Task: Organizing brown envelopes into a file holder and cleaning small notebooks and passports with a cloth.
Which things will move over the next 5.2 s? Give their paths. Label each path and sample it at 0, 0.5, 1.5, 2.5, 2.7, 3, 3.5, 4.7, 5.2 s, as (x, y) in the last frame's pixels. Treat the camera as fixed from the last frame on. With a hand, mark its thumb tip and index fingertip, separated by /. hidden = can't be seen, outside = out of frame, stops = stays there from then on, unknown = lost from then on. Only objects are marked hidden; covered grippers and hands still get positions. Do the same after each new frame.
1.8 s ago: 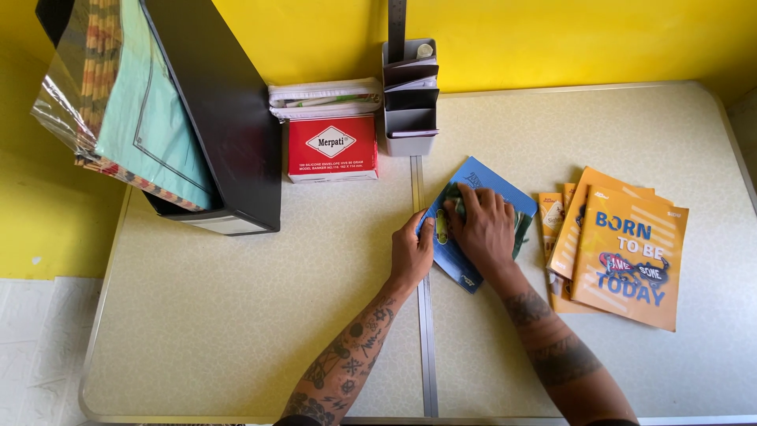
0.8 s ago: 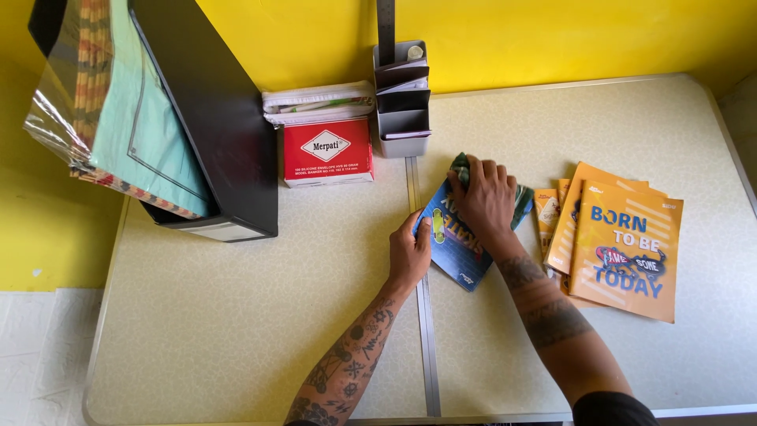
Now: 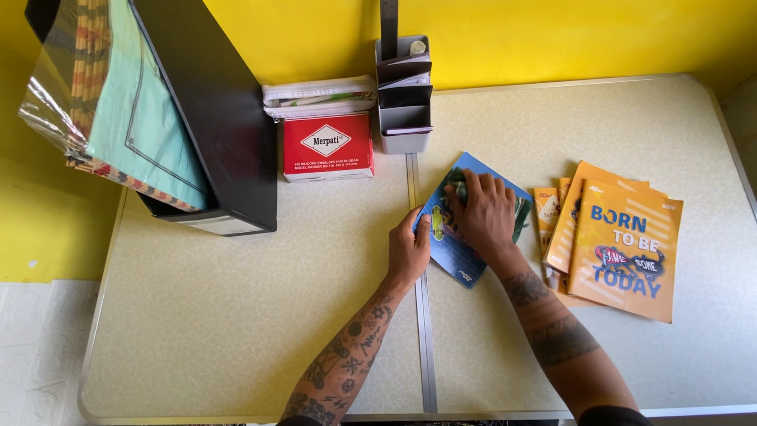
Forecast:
green plaid cloth: (486, 201) (480, 223) (484, 199) (485, 187) (483, 203) (477, 215) (479, 212) (481, 213) (476, 208)
right hand: (447, 189)/(463, 173) (438, 212)/(456, 190) (443, 187)/(461, 170) (445, 172)/(467, 162) (441, 191)/(462, 176) (437, 201)/(458, 185) (438, 200)/(459, 182) (442, 200)/(462, 181) (436, 197)/(456, 178)

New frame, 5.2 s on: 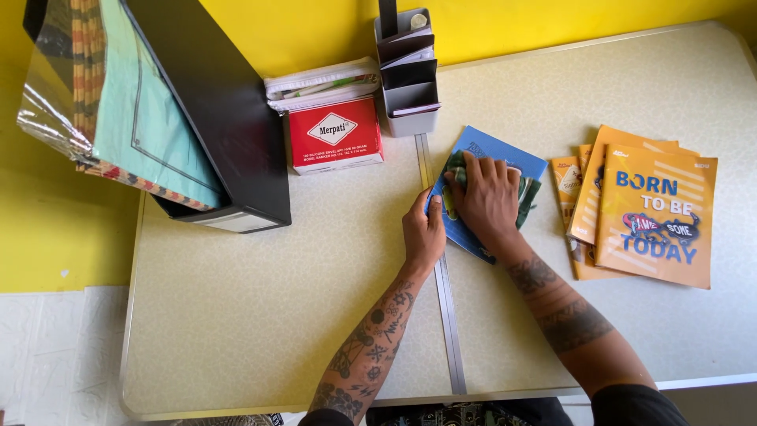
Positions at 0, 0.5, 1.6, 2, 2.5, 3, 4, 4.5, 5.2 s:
green plaid cloth: (490, 185) (492, 167) (494, 176) (497, 180) (495, 196) (498, 164) (495, 193) (495, 163) (495, 164)
right hand: (448, 176)/(467, 156) (450, 156)/(468, 139) (450, 170)/(467, 149) (457, 172)/(470, 153) (455, 190)/(469, 167) (456, 154)/(474, 134) (454, 185)/(470, 161) (453, 156)/(470, 136) (457, 156)/(471, 140)

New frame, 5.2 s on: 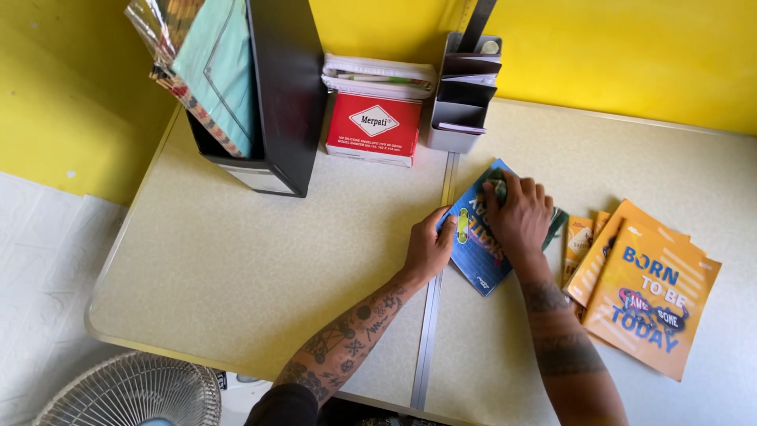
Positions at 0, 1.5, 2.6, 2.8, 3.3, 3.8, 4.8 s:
blue "Skate All Day" notebook: (494, 225) (501, 249) (537, 245) (532, 214) (535, 205) (526, 145) (514, 142)
green plaid cloth: (520, 204) (563, 218) (674, 286) (674, 286) (674, 286) (661, 265) (750, 272)
orange "Born To Be Today" notebook: (651, 297) (651, 297) (651, 297) (651, 297) (651, 297) (651, 297) (627, 278)
left hand: (455, 216)/(457, 209) (474, 283)/(494, 282) (556, 237)/(595, 211) (554, 239)/(566, 186) (526, 251)/(519, 210) (525, 185)/(518, 149) (606, 280)/(599, 237)
right hand: (486, 185)/(503, 174) (522, 202)/(538, 181) (542, 252)/(547, 243) (557, 231)/(564, 233) (541, 250)/(587, 223) (595, 283)/(641, 236) (708, 267)/(754, 271)

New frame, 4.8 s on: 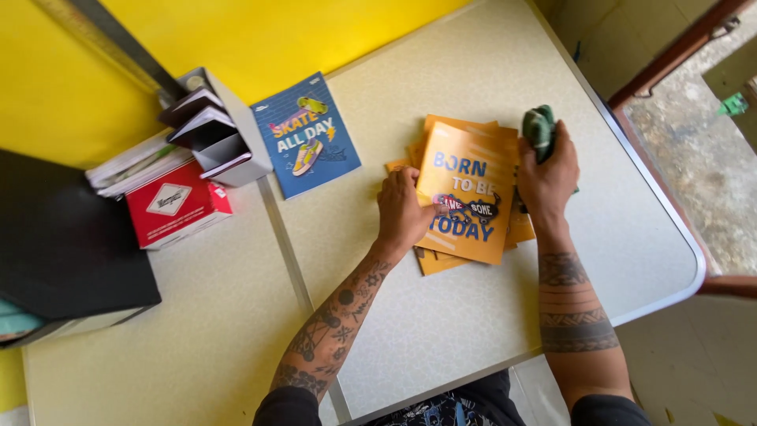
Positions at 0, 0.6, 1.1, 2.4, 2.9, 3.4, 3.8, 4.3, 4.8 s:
green plaid cloth: (539, 133) (426, 173) (248, 238) (278, 262) (257, 247) (250, 224) (253, 229) (232, 252) (259, 212)
orange "Born To Be Today" notebook: (465, 192) (313, 235) (299, 245) (300, 249) (296, 248) (282, 246) (277, 249) (289, 236) (298, 236)
left hand: (447, 206)/(417, 174) (294, 232)/(291, 208) (250, 235)/(270, 217) (256, 233)/(271, 228) (251, 233)/(268, 232) (244, 235)/(260, 230) (238, 238)/(254, 227) (243, 236)/(258, 227) (253, 236)/(258, 227)
right hand: (523, 141)/(561, 121) (438, 184)/(447, 152) (262, 233)/(269, 197) (300, 272)/(287, 233) (274, 248)/(268, 213) (280, 222)/(275, 192) (274, 227)/(266, 195) (257, 256)/(248, 222) (282, 214)/(281, 185)

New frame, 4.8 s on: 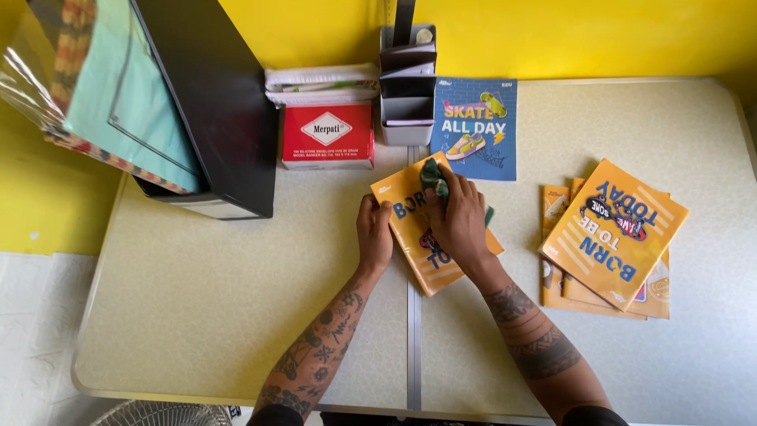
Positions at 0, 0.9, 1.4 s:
green plaid cloth: (446, 187) (420, 204) (455, 192)
right hand: (432, 195)/(443, 168) (407, 213)/(419, 177) (432, 199)/(446, 166)

